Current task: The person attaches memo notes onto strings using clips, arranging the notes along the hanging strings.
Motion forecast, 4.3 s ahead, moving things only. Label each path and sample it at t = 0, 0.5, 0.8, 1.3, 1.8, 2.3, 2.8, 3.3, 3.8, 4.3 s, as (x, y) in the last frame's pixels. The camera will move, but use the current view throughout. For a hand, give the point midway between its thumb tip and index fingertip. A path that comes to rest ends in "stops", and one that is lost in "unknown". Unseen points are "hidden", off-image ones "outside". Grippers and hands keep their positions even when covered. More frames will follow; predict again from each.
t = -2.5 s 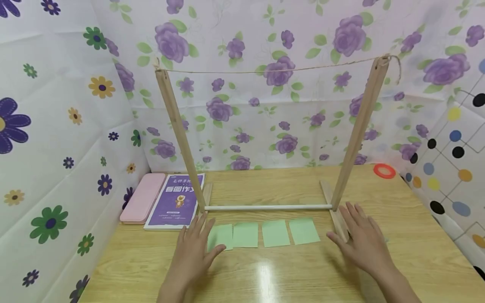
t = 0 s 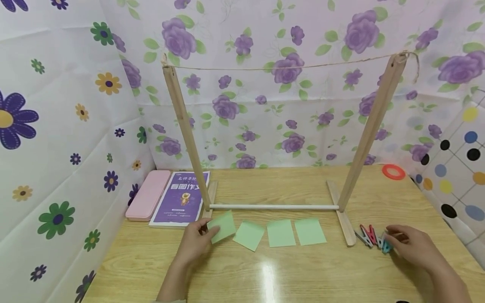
green memo note: (222, 227) (222, 226) (222, 222) (220, 223) (222, 213) (226, 206) (227, 196) (224, 186) (227, 178) (221, 175)
light blue clip: (386, 246) (390, 248) (395, 244) (404, 222) (392, 203) (367, 190) (343, 171) (317, 158) (282, 146) (269, 123)
left hand: (218, 225) (214, 225) (212, 222) (212, 211) (209, 200) (213, 196) (213, 189) (209, 180) (212, 171) (205, 163)
right hand: (377, 230) (391, 244) (396, 239) (403, 217) (397, 202) (369, 184) (346, 168) (319, 152) (283, 141) (273, 121)

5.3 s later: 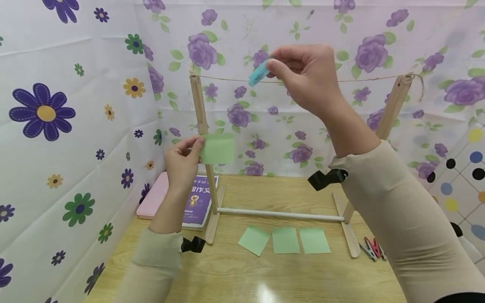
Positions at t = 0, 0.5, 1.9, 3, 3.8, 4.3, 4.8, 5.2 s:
green memo note: (219, 149) (217, 132) (214, 113) (213, 107) (209, 111) stops
light blue clip: (260, 72) (242, 67) (214, 80) (211, 84) stops
left hand: (202, 138) (200, 121) (197, 102) (194, 95) (192, 101) (190, 123) (207, 178) (229, 214)
right hand: (263, 66) (243, 60) (212, 69) (207, 71) (214, 96) (256, 135) (287, 177) (308, 205)

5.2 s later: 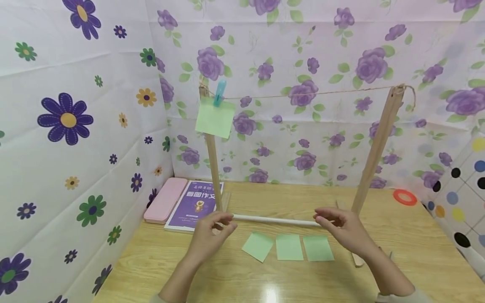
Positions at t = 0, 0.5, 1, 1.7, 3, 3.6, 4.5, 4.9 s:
green memo note: (258, 247) (258, 247) (258, 247) (259, 245) (258, 246) (255, 252) (253, 238) (253, 234)
gray clip: hidden hidden hidden hidden (392, 261) (391, 254) (400, 239) (398, 225)
left hand: (233, 219) (238, 225) (243, 229) (248, 240) (248, 243) (245, 239) (242, 228) (242, 222)
right hand: (312, 212) (339, 221) (357, 230) (367, 248) (383, 250) (381, 249) (387, 235) (387, 223)

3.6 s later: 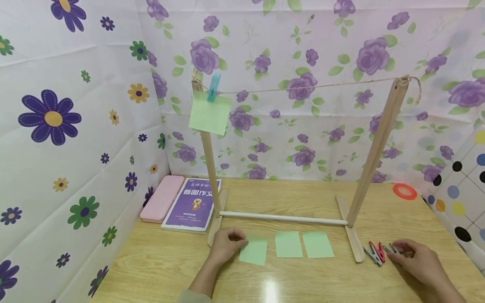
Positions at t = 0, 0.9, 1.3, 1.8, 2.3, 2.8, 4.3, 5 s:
green memo note: (254, 251) (251, 237) (251, 233) (252, 226) (248, 218) (250, 210) (264, 176) (259, 142)
gray clip: (391, 249) (400, 234) (399, 220) (390, 208) (372, 212) (354, 191) (320, 137) (296, 103)
left hand: (243, 237) (240, 226) (241, 220) (240, 214) (236, 208) (238, 200) (247, 168) (238, 131)
right hand: (382, 244) (387, 230) (387, 219) (380, 206) (364, 202) (352, 183) (318, 132) (298, 92)

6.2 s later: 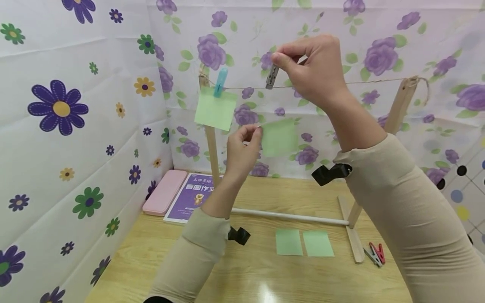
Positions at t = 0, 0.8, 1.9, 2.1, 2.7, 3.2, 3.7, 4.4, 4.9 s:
green memo note: (278, 138) (273, 127) (268, 127) (269, 129) (266, 121) (263, 115) stops
gray clip: (272, 75) (271, 77) (267, 76) (267, 76) (265, 79) (262, 85) (260, 87) (259, 88) (259, 93)
left hand: (260, 130) (254, 126) (261, 132) (261, 131) (255, 126) (250, 122) (245, 122) stops
right hand: (269, 60) (267, 64) (263, 64) (262, 63) (258, 65) (255, 71) (252, 73) (253, 78) (262, 64)

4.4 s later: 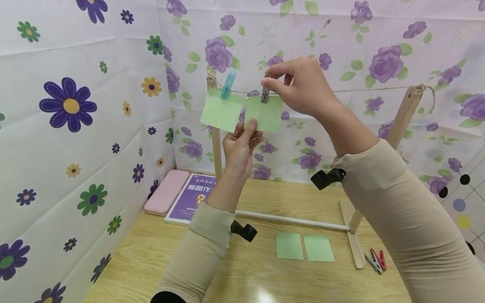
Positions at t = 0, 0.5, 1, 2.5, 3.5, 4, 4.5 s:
left hand: (249, 124) (249, 125) (254, 125) (263, 199) (272, 232) (274, 237) (278, 236)
right hand: (260, 81) (270, 68) (284, 94) (305, 200) (359, 228) (365, 239) (370, 248)

